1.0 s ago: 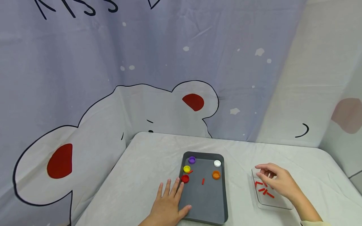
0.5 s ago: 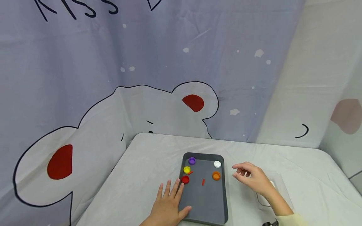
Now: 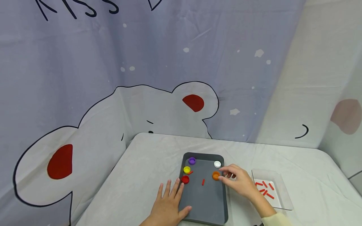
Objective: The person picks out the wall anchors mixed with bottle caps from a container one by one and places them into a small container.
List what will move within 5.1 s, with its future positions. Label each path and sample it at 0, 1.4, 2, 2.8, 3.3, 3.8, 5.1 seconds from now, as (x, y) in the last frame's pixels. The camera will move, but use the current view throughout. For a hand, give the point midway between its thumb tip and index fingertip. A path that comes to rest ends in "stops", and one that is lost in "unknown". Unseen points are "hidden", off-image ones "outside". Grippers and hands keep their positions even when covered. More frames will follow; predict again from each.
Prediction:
red wall anchor: (203, 182) (203, 182) (203, 182) (204, 182) (204, 181) (210, 175) (241, 176)
right hand: (216, 173) (201, 182) (200, 182) (201, 182) (203, 180) (208, 176) (237, 176)

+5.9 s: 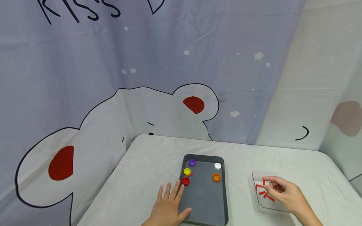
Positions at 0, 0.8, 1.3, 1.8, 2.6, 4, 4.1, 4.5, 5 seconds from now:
red wall anchor: (264, 182) (262, 203) stops
right hand: (259, 181) (263, 182) (247, 178) (227, 173) (205, 169) (189, 173) stops

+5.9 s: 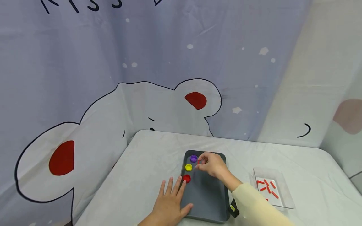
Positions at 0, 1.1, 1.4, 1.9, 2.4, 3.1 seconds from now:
red wall anchor: (198, 162) (230, 165) (237, 166) (251, 171) (266, 180) (278, 186)
right hand: (195, 164) (227, 166) (234, 167) (247, 171) (262, 180) (274, 185)

